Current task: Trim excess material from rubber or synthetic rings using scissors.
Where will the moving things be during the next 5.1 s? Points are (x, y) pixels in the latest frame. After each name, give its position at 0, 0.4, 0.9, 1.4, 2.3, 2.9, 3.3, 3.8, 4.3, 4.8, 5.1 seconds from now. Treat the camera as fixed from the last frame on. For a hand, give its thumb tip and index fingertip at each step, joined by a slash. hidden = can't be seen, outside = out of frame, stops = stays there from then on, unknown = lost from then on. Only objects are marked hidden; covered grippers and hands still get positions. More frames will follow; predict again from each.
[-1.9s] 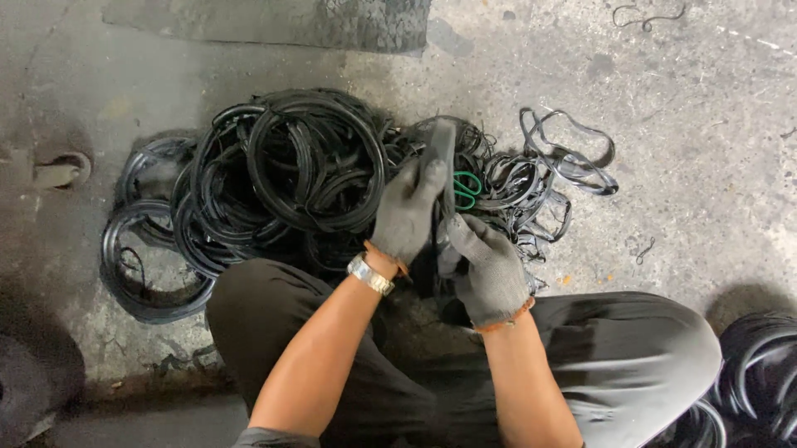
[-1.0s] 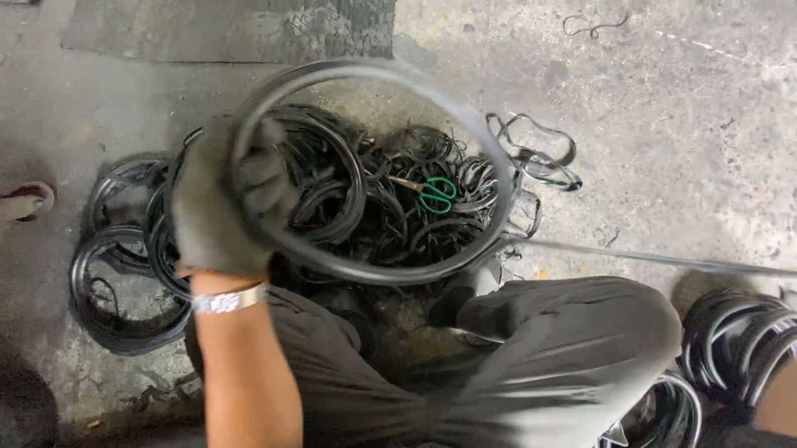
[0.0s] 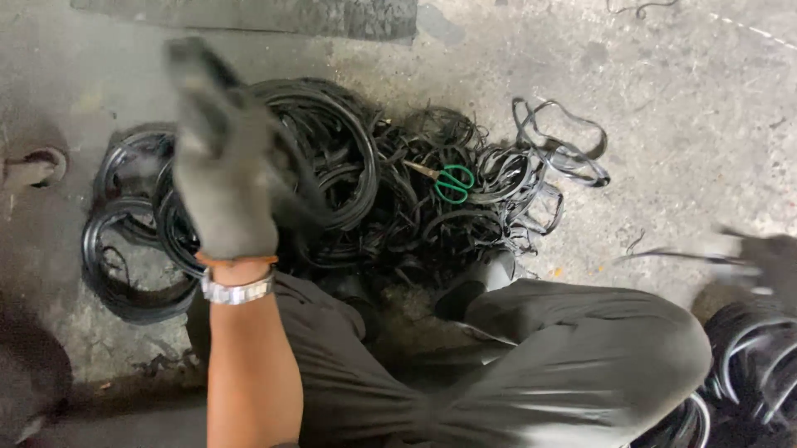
black rubber ring: (243, 131) (352, 151) (361, 151) (394, 172) (405, 194) (405, 186) (389, 169) (399, 177) (409, 157) (447, 187) (432, 212)
green-handled scissors: (441, 177) (441, 177) (432, 177) (457, 155) (440, 289) (439, 271) (429, 266) (438, 265) (449, 231) (472, 203) (447, 245)
left hand: (217, 113)/(230, 107) (355, 124)/(360, 140) (331, 117)/(377, 122) (365, 116)/(410, 115) (370, 137)/(400, 135) (367, 138)/(410, 136) (360, 135)/(398, 129) (370, 141)/(412, 136) (404, 160)/(428, 155) (430, 174)/(443, 169) (407, 142)/(441, 159)

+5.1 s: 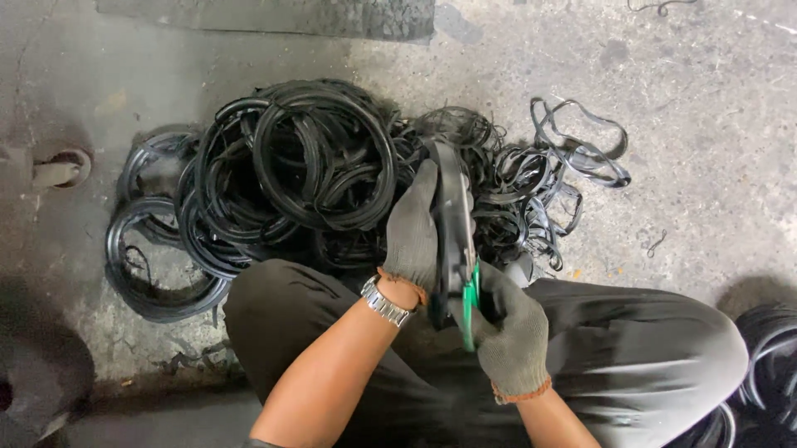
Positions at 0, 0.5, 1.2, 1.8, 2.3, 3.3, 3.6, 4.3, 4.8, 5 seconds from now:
black rubber ring: (448, 230) (430, 206) (412, 197) (416, 184) (422, 183) (442, 220) (434, 191) (423, 193) (422, 190) (421, 184)
green-handled scissors: (470, 268) (521, 283) (470, 309) (472, 294) (474, 267) (451, 273) (483, 291) (468, 306) (467, 293) (470, 288)
left hand: (425, 163)/(458, 179) (404, 159)/(429, 165) (382, 156)/(418, 162) (400, 167)/(426, 167) (411, 176)/(427, 178) (421, 150)/(450, 163) (414, 149)/(447, 162) (396, 152)/(435, 160) (401, 159)/(430, 155) (408, 163)/(432, 165)
right hand: (455, 303)/(472, 267) (512, 312)/(519, 289) (466, 338)/(495, 311) (466, 322)/(493, 296) (466, 294)/(490, 269) (451, 308)/(464, 268) (489, 318)/(501, 286) (464, 336)/(489, 311) (459, 322)/(489, 297) (464, 318)/(490, 292)

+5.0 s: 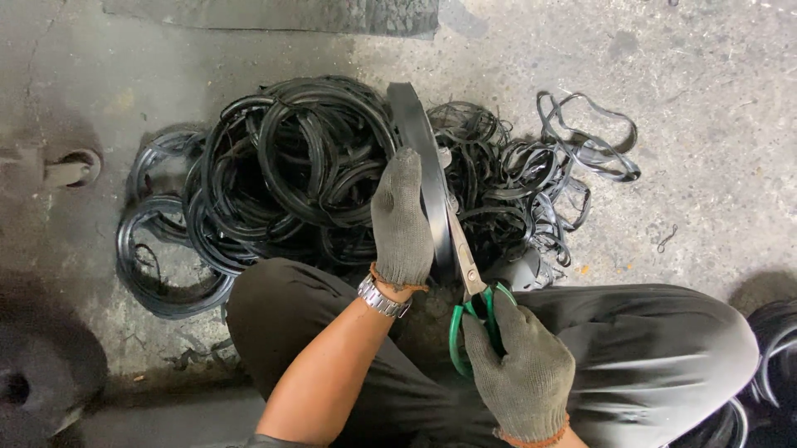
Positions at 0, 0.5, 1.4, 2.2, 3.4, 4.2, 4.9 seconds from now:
black rubber ring: (425, 182) (459, 191) (430, 200) (432, 182) (441, 209) (427, 194) (432, 184)
green-handled scissors: (473, 286) (520, 236) (472, 303) (476, 268) (548, 235) (477, 302) (477, 261)
left hand: (411, 161)/(436, 162) (455, 180)/(472, 175) (408, 155)/(435, 158) (420, 164)/(440, 156) (420, 154)/(452, 162) (401, 152)/(430, 148) (418, 165)/(440, 162)
right hand: (467, 317)/(494, 290) (519, 263)/(532, 247) (469, 326)/(492, 305) (466, 299)/(494, 290) (522, 263)/(510, 257) (473, 333)/(492, 309) (472, 295)/(494, 271)

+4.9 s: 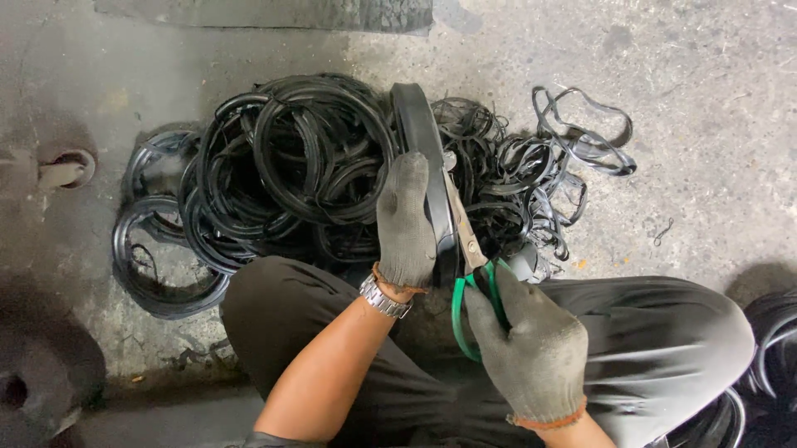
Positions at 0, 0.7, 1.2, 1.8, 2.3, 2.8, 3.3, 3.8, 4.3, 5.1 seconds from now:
black rubber ring: (427, 182) (436, 176) (445, 204) (423, 180) (423, 184) (423, 187) (444, 175) (441, 183) (423, 178) (434, 162)
green-handled scissors: (473, 259) (516, 201) (508, 221) (468, 257) (476, 280) (472, 271) (504, 215) (486, 276) (472, 266) (493, 228)
left hand: (414, 162)/(435, 160) (430, 168)/(448, 169) (439, 164)/(462, 162) (406, 133)/(419, 130) (396, 131)/(427, 129) (396, 132)/(427, 127) (444, 155)/(462, 161) (418, 139)/(449, 140) (402, 136)/(434, 128) (430, 150)/(447, 146)
right hand: (468, 293)/(490, 268) (517, 217)/(516, 206) (523, 245)/(500, 235) (475, 290)/(484, 263) (471, 311)/(500, 277) (466, 302)/(496, 275) (496, 255)/(522, 230) (488, 307)/(511, 278) (464, 289)/(495, 276) (490, 257)/(511, 245)

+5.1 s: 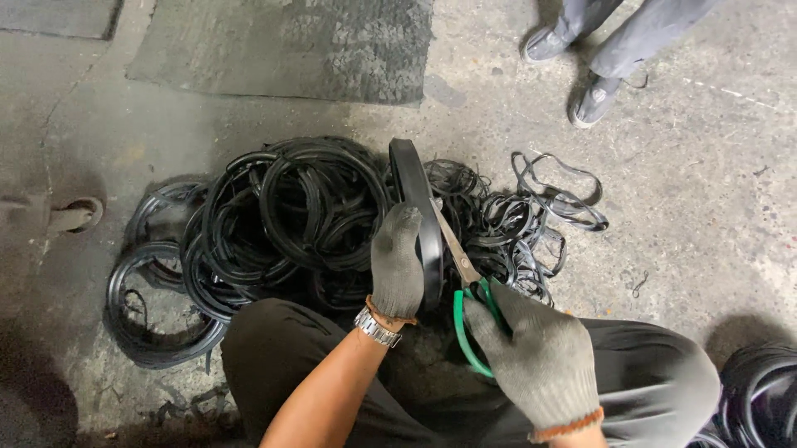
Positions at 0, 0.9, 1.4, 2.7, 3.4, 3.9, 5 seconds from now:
black rubber ring: (418, 224) (421, 260) (408, 227) (409, 211) (426, 255) (406, 239) (422, 229)
green-handled scissors: (470, 277) (439, 305) (454, 332) (444, 253) (452, 299) (457, 332) (464, 256)
left hand: (415, 213)/(430, 212) (401, 200)/(431, 209) (389, 193)/(425, 206) (408, 213)/(427, 205) (402, 196)/(431, 209) (386, 192)/(408, 200) (422, 216)/(434, 215)
right hand: (468, 302)/(487, 294) (433, 340)/(448, 301) (456, 361)/(478, 332) (437, 283)/(460, 271) (444, 335)/(462, 303) (461, 363)/(480, 329) (463, 281)/(477, 270)

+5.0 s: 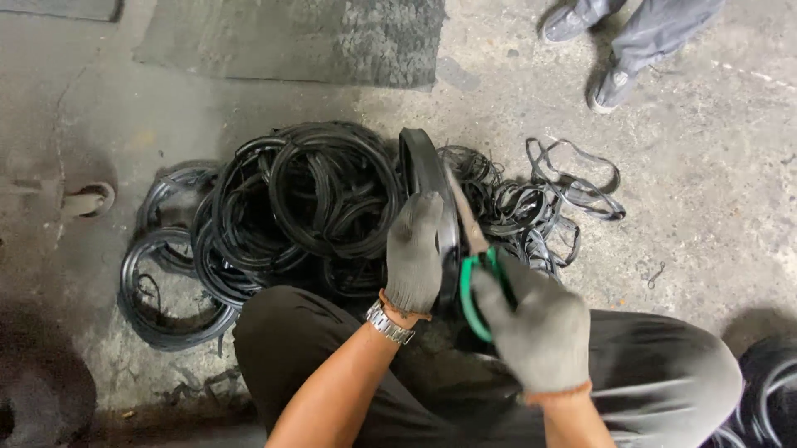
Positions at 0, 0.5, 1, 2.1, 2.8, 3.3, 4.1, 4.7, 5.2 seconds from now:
black rubber ring: (433, 217) (437, 236) (416, 217) (421, 223) (440, 219) (421, 228) (420, 225) (443, 218) (442, 229)
green-handled scissors: (477, 246) (458, 267) (476, 335) (463, 301) (474, 247) (477, 297) (462, 303) (498, 228) (570, 278)
left hand: (433, 203)/(446, 202) (418, 190)/(454, 205) (394, 180)/(421, 198) (401, 185)/(435, 204) (434, 208)/(455, 210) (402, 187)/(430, 197) (402, 192)/(432, 198) (447, 211)/(461, 213) (422, 185)/(464, 200)
right hand: (475, 273)/(490, 261) (445, 304)/(459, 268) (483, 358)/(494, 327) (454, 328)/(481, 311) (459, 289)/(469, 281) (477, 330)/(494, 301) (454, 329)/(481, 313) (491, 263)/(505, 248) (562, 302)/(541, 291)

